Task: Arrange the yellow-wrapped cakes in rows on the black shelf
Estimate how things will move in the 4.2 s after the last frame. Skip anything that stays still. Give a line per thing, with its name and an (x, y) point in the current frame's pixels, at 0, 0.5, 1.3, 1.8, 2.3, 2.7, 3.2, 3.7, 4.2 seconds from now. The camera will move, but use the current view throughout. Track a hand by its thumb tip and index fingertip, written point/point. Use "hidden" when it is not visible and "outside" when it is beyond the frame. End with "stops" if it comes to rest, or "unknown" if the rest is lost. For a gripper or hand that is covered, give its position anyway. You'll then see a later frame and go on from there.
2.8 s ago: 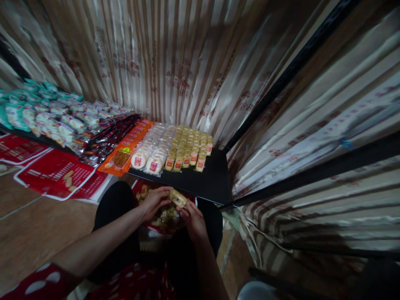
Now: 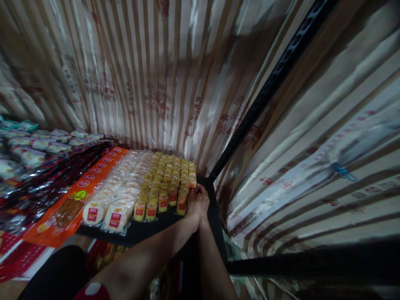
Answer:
yellow-wrapped cake with red label: hidden hidden hidden hidden hidden hidden (148, 289) (158, 282) (173, 277)

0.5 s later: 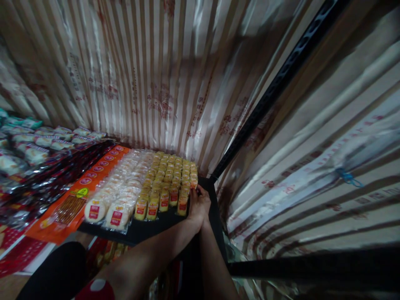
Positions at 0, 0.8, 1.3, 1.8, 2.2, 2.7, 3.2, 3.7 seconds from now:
yellow-wrapped cake with red label: hidden hidden hidden hidden hidden (148, 288) (157, 282) (173, 277)
left hand: (221, 197)/(217, 189) (156, 296)/(168, 276) (107, 277)/(111, 272) (108, 272)/(114, 267) (109, 283)/(118, 276) (130, 290)/(135, 289) (136, 289)/(141, 288) (166, 271)/(174, 267)

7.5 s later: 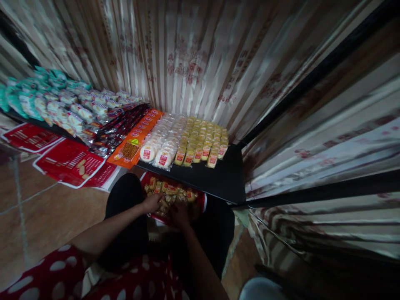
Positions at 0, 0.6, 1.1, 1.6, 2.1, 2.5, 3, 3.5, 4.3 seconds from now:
yellow-wrapped cake with red label: hidden (176, 200) (197, 199) (201, 193) (210, 186) (228, 172) (224, 155) stops
left hand: (160, 204)/(163, 202) (171, 199)/(174, 194) (193, 204)/(192, 197) (201, 191)/(197, 196) (211, 188)/(211, 186) (226, 173)/(229, 165) (232, 168)/(234, 162) (231, 169)/(230, 161) (225, 178)/(227, 170)
right hand: (171, 208)/(168, 206) (183, 202)/(181, 197) (212, 197)/(204, 193) (215, 196)/(208, 194) (218, 195)/(219, 185) (231, 177)/(231, 174) (229, 162)/(229, 158) (227, 164)/(227, 159) (227, 165)/(229, 162)

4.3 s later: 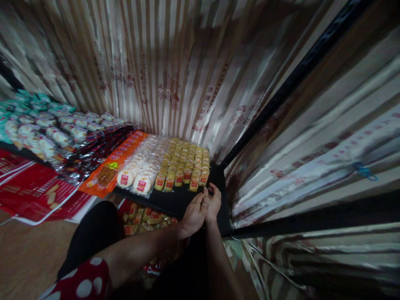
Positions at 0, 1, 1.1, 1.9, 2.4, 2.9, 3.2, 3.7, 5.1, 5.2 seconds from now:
yellow-wrapped cake with red label: hidden hidden hidden (159, 227) (183, 221) (211, 192) (221, 174) (219, 158) (212, 158) (212, 158)
left hand: (204, 204)/(207, 195) (134, 230)/(137, 229) (134, 230)/(137, 230) (159, 222)/(160, 217) (182, 223)/(186, 212) (203, 197)/(205, 185) (219, 183)/(222, 179) (224, 172)/(228, 163) (211, 178)/(216, 172) (209, 184)/(216, 177)
right hand: (206, 188)/(209, 185) (143, 239)/(138, 237) (144, 239)/(140, 236) (163, 235)/(161, 230) (186, 230)/(188, 219) (212, 199)/(216, 193) (223, 179)/(226, 175) unknown

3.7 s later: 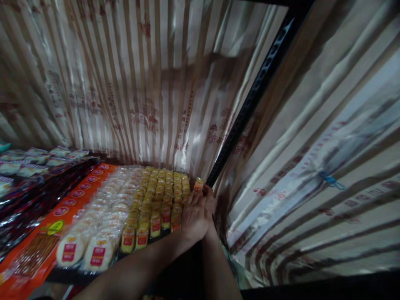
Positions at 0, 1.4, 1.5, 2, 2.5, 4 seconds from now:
left hand: (205, 205)/(207, 192) (192, 216)/(197, 204) (191, 226)/(197, 213) outside outside outside

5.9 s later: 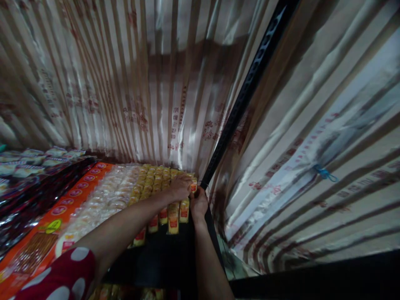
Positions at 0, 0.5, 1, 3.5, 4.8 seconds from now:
yellow-wrapped cake with red label: (193, 186) (192, 186) (188, 186) (182, 194) hidden
yellow-wrapped cake with red label: hidden hidden hidden outside (201, 208)
right hand: (192, 192)/(196, 188) (193, 193)/(194, 191) (197, 199)/(196, 195) outside/(144, 297) (203, 217)/(207, 207)

